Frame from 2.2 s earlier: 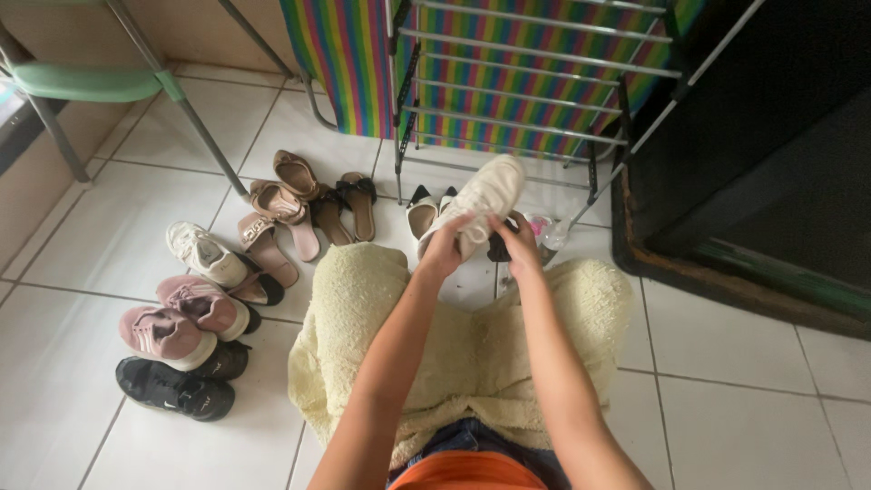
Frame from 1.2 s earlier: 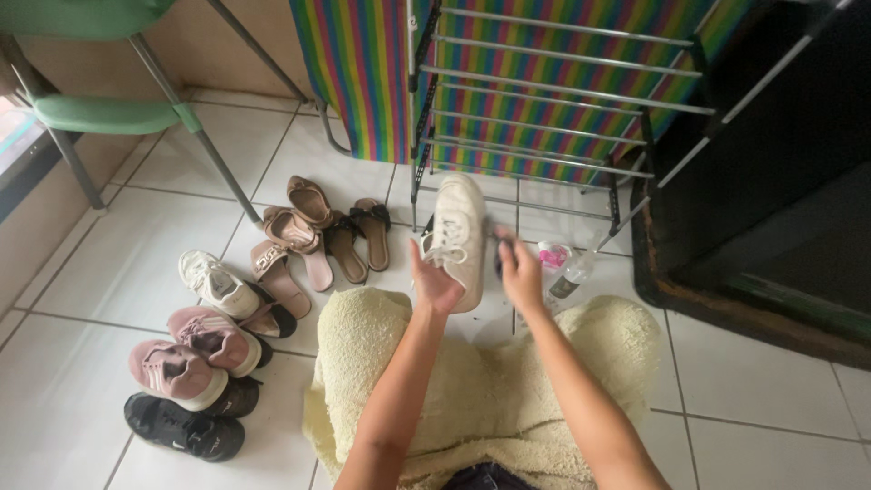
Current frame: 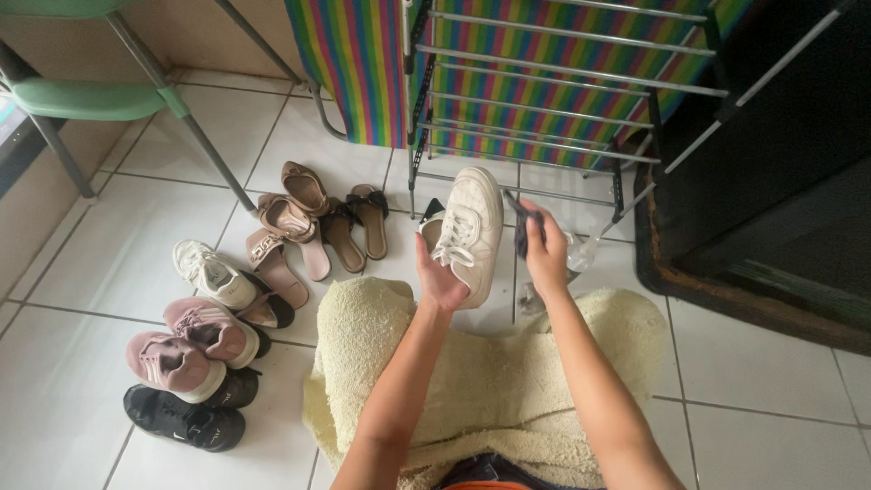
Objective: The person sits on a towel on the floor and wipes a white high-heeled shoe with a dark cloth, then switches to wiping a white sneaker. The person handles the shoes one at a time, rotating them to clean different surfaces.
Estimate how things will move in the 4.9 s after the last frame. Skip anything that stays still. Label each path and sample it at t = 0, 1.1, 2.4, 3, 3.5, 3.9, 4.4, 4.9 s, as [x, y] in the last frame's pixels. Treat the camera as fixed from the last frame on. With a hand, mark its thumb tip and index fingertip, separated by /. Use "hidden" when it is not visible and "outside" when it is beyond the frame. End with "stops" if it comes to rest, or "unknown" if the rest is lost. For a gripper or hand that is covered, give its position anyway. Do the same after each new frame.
white lace-up sneaker: [470, 234] [471, 238] [467, 244] [460, 243] [462, 249] [464, 249] [467, 250] [470, 253]
dark cloth: [524, 226] [502, 202] [494, 202] [490, 242] [480, 211] [484, 221] [486, 225] [492, 206]
left hand: [414, 232]/[465, 216] [422, 228]/[469, 216] [423, 230]/[468, 221] [433, 235]/[464, 227] [444, 240]/[467, 229] [442, 239]/[473, 231] [439, 238]/[471, 231] [465, 244]/[484, 236]
right hand: [529, 221]/[524, 206] [508, 231]/[502, 197] [505, 227]/[496, 194] [494, 263]/[491, 233] [490, 243]/[478, 213] [495, 255]/[480, 227] [500, 259]/[485, 227] [499, 240]/[492, 203]

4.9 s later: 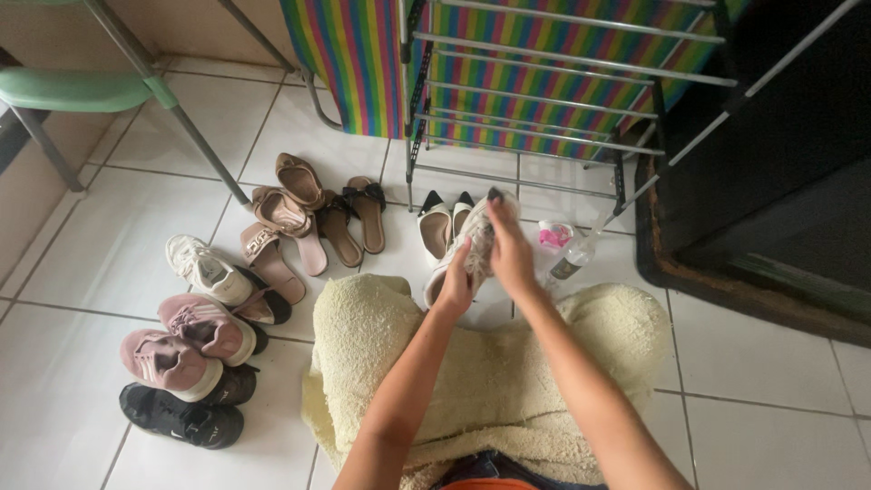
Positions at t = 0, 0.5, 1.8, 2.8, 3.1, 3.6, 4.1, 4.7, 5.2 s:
white lace-up sneaker: [471, 248] [473, 244] [452, 229] [450, 232] [451, 232] [459, 238] [458, 231] [472, 238] [459, 229]
dark cloth: [494, 200] [493, 220] [475, 253] [458, 265] [461, 270] [483, 198] [484, 214] [511, 187] [501, 228]
left hand: [466, 239]/[485, 230] [448, 234]/[478, 227] [406, 234]/[446, 215] [412, 236]/[444, 222] [411, 237]/[445, 224] [418, 233]/[453, 216] [422, 230]/[454, 211] [439, 232]/[472, 222] [446, 233]/[466, 232]
right hand: [501, 235]/[494, 197] [500, 257]/[491, 224] [480, 289]/[471, 254] [467, 289]/[450, 259] [475, 288]/[454, 266] [484, 233]/[478, 200] [489, 248]/[481, 213] [513, 189]/[515, 161] [506, 230]/[504, 209]

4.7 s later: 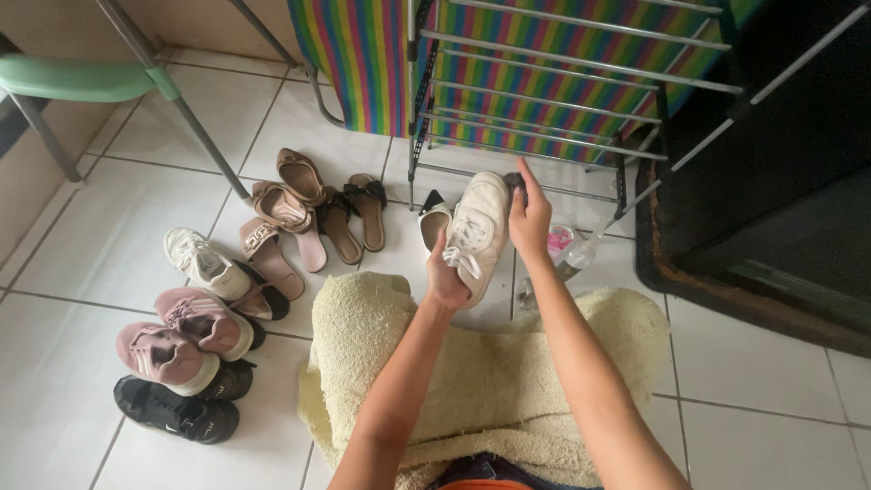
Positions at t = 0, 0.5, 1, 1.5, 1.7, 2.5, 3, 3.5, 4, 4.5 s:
white lace-up sneaker: [475, 237] [461, 227] [454, 246] [455, 250] stops
dark cloth: [516, 186] [503, 227] [508, 190] [474, 209] [497, 200] [495, 209] [495, 212] [470, 229] [501, 200] [473, 216]
left hand: [442, 230]/[475, 221] [447, 231]/[467, 231] [490, 255]/[481, 234] [485, 261]/[485, 235] [495, 259]/[493, 231] [494, 253]/[491, 231] [493, 254]/[489, 232] [490, 255]/[487, 231] [489, 250]/[484, 228] [483, 256]/[489, 237]
right hand: [518, 189]/[520, 160] [508, 229]/[507, 209] [514, 206]/[505, 185] [497, 224]/[468, 219] [521, 218]/[501, 192] [514, 225]/[491, 208] [517, 218]/[494, 216] [499, 243]/[476, 232] [527, 222]/[509, 199] [493, 234]/[473, 219]

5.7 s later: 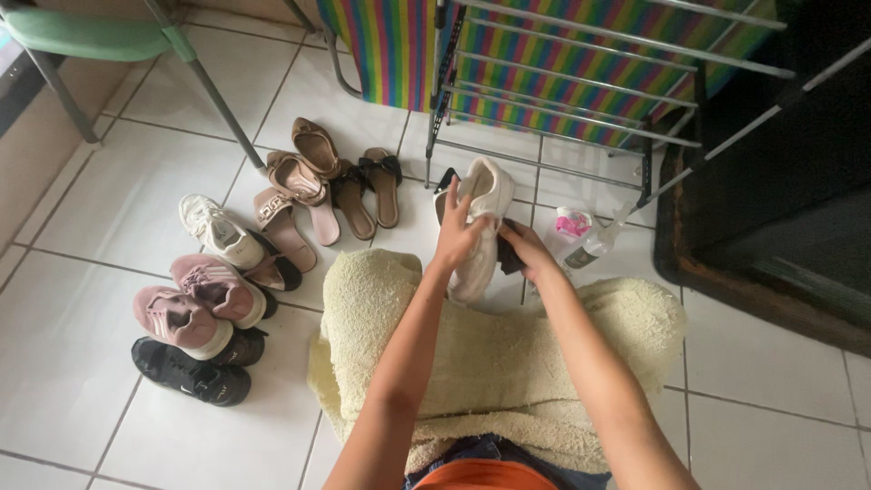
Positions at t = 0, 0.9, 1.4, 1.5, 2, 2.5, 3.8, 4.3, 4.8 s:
white lace-up sneaker: [478, 229] [480, 242] [486, 243] [487, 245] [481, 243] [487, 245] [471, 234] [474, 232] [492, 237]
dark cloth: [509, 248] [488, 208] [515, 210] [502, 210] [471, 243] [509, 211] [477, 218] [529, 227] [524, 229]
left hand: [489, 219]/[476, 187] [471, 216]/[463, 217] [461, 207]/[476, 200] [464, 210]/[482, 205] [449, 210]/[465, 214] [455, 207]/[470, 225] [435, 207]/[452, 206] [435, 203]/[451, 200] [486, 213]/[480, 204]
right hand: [499, 222]/[490, 222] [500, 240]/[484, 211] [526, 219]/[520, 193] [521, 223]/[511, 190] [493, 258]/[475, 236] [525, 222]/[518, 201] [482, 255]/[473, 222] [534, 219]/[532, 198] [508, 218]/[523, 196]

